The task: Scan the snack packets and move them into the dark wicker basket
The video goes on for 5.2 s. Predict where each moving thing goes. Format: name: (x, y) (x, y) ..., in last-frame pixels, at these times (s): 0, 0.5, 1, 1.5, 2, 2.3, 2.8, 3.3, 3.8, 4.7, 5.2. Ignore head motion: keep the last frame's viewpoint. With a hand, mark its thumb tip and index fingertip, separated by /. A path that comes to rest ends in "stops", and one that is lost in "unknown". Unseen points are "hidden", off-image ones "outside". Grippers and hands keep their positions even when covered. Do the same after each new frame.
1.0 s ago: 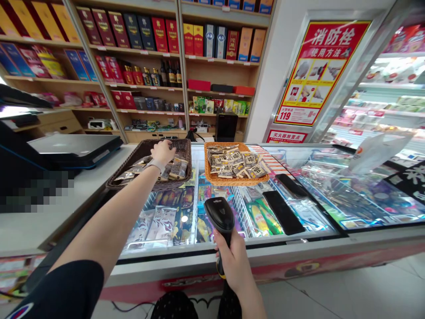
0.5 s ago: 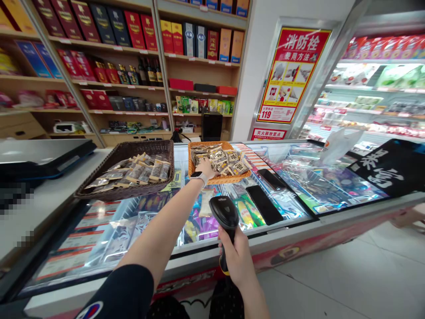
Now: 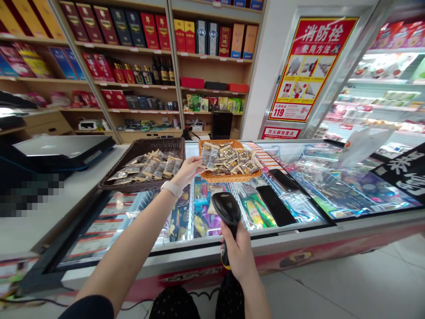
black barcode scanner: (227, 212) (209, 219) (208, 218) (209, 219) (209, 219) (210, 219) (204, 219) (214, 214) (240, 216) (218, 220) (209, 220)
small snack packet: (210, 157) (194, 184) (195, 185) (195, 185) (195, 185) (195, 182) (152, 157) hidden hidden hidden hidden
small snack packet: hidden hidden hidden hidden hidden hidden hidden hidden hidden (198, 186) (195, 195)
left hand: (206, 162)/(203, 162) (191, 190)/(186, 189) (194, 195)/(188, 193) (194, 195)/(189, 193) (194, 195)/(189, 193) (191, 191)/(186, 188) (158, 151)/(150, 154) (177, 147)/(175, 146) (216, 165)/(215, 159) (194, 178)/(194, 186) (190, 181)/(192, 193)
right hand: (222, 220)/(218, 221) (204, 230)/(201, 227) (202, 230)/(201, 226) (203, 229)/(202, 228) (202, 229)/(201, 227) (203, 229)/(202, 226) (197, 231)/(195, 233) (208, 225)/(205, 224) (236, 225)/(231, 224) (212, 231)/(208, 228) (203, 230)/(201, 226)

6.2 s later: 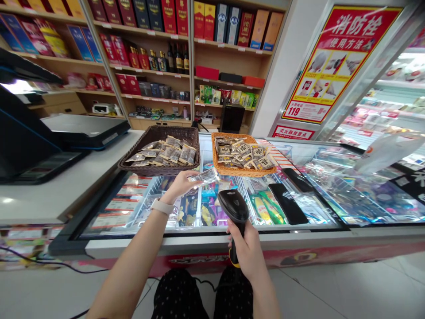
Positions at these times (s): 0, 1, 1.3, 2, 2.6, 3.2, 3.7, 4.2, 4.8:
black barcode scanner: (234, 209) (220, 216) (220, 216) (217, 206) (227, 204) (255, 208) (249, 209) (238, 209) (233, 208)
small snack packet: (208, 176) (202, 180) (202, 180) (171, 133) hidden hidden hidden hidden hidden
small snack packet: hidden hidden hidden hidden hidden (223, 150) (214, 152) (213, 163) (214, 170)
left hand: (204, 183)/(201, 177) (205, 172)/(207, 171) (205, 171)/(208, 171) (171, 124)/(167, 126) (181, 136)/(176, 124) (225, 149)/(223, 151) (215, 158)/(211, 151) (207, 165)/(210, 173) (216, 178)/(211, 181)
right hand: (229, 219)/(225, 220) (215, 225)/(211, 227) (215, 225)/(211, 226) (212, 217)/(207, 218) (223, 215)/(216, 215) (253, 216)/(242, 215) (246, 218)/(237, 216) (234, 219)/(226, 216) (228, 217)/(223, 216)

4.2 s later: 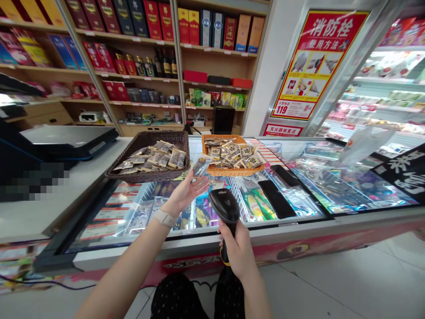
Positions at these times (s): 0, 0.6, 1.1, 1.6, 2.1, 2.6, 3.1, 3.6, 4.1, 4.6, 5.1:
black barcode scanner: (225, 208) (221, 208) (219, 208) (219, 208) (220, 208) (225, 208) (236, 207) (227, 207) (212, 212) stops
small snack packet: (201, 166) (202, 173) (204, 176) (202, 173) (181, 158) (163, 145) hidden hidden hidden hidden hidden
small snack packet: hidden hidden hidden hidden hidden hidden hidden (203, 164) (200, 179) stops
left hand: (195, 169)/(198, 176) (204, 180)/(200, 183) (204, 183)/(200, 178) (201, 181)/(198, 175) unknown
right hand: (220, 219)/(215, 216) (215, 217)/(213, 217) (213, 219)/(212, 215) (213, 217)/(212, 213) (215, 218)/(211, 217) (220, 218)/(215, 219) (231, 215)/(227, 221) (221, 217)/(217, 218) (208, 222)/(206, 220) stops

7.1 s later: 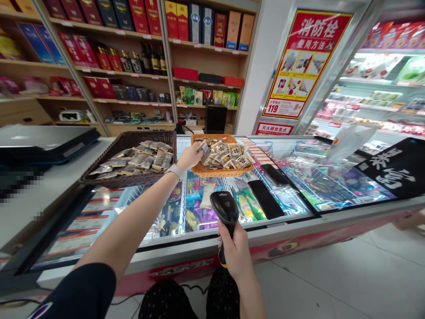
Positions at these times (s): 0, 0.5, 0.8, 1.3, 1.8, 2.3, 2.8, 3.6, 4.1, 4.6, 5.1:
black barcode scanner: (226, 211) (204, 216) (196, 221) (195, 222) (193, 220) (190, 219) (204, 213) (236, 216) (206, 205) (181, 215) (185, 213)
small snack packet: (204, 152) (182, 181) (182, 187) (182, 188) (175, 180) hidden hidden hidden hidden hidden hidden
small snack packet: hidden hidden hidden hidden hidden hidden hidden hidden (185, 152) (171, 174) (178, 177)
left hand: (202, 153)/(202, 152) (182, 176)/(183, 175) (181, 180)/(182, 183) (181, 180)/(180, 186) (174, 175)/(168, 180) unknown
right hand: (220, 220)/(215, 218) (198, 228)/(195, 226) (190, 232)/(190, 231) (188, 233)/(189, 231) (185, 232)/(185, 227) (183, 232)/(182, 227) (198, 226)/(195, 224) (233, 225)/(227, 224) (199, 218)/(197, 216) (172, 228)/(174, 222) (177, 225)/(178, 221)

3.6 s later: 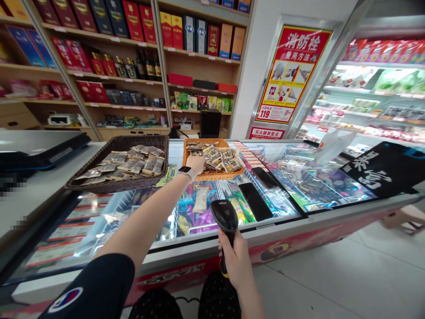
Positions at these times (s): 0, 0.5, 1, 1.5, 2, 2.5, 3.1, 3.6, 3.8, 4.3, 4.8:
black barcode scanner: (225, 219) (194, 209) (169, 219) (174, 218) (173, 222) (140, 221) (205, 215) (236, 218) (227, 217) (191, 220) (171, 221)
small snack packet: hidden (176, 156) (162, 179) (169, 181) (148, 168) (106, 162) hidden hidden hidden hidden hidden
small snack packet: hidden hidden hidden hidden hidden hidden hidden hidden (209, 155) (165, 175) (160, 186)
left hand: (204, 167)/(204, 166) (167, 161)/(171, 161) (158, 186)/(159, 186) (163, 188)/(164, 188) (138, 176)/(140, 172) (102, 161)/(101, 163) (188, 157)/(187, 150) (213, 167)/(212, 160) (207, 162)/(208, 157) (162, 179)/(157, 180) (156, 193)/(156, 186)
right hand: (221, 228)/(216, 227) (187, 221)/(186, 220) (160, 232)/(163, 227) (166, 229)/(168, 226) (166, 233)/(167, 229) (131, 242)/(132, 236) (198, 228)/(195, 222) (229, 228)/(223, 226) (224, 228)/(219, 223) (184, 233)/(182, 230) (165, 233)/(166, 228)

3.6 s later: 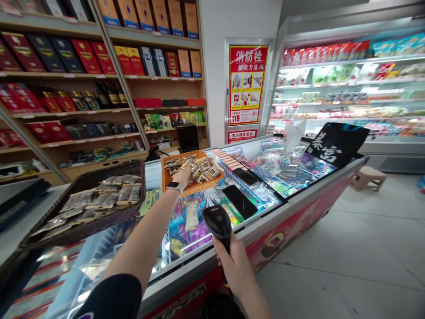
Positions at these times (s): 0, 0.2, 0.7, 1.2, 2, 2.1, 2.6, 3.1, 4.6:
black barcode scanner: (218, 225) (210, 227) (173, 242) (153, 250) (151, 252) (146, 248) (94, 262) (128, 245) (189, 232)
small snack packet: hidden (186, 170) (141, 203) (137, 217) (135, 216) (130, 214) (73, 196) hidden hidden
left hand: (193, 181)/(191, 174) (185, 177)/(186, 172) (138, 208)/(133, 210) (133, 225)/(134, 218) (131, 224)/(133, 216) (124, 222)/(126, 213) (68, 199)/(72, 199) (97, 188)/(94, 186) (183, 190)/(182, 188)
right hand: (213, 237)/(209, 237) (208, 239)/(204, 235) (166, 259)/(166, 256) (146, 266)/(149, 260) (141, 269)/(145, 263) (135, 268)/(140, 263) (81, 289)/(87, 283) (120, 265)/(122, 264) (184, 245)/(183, 247)

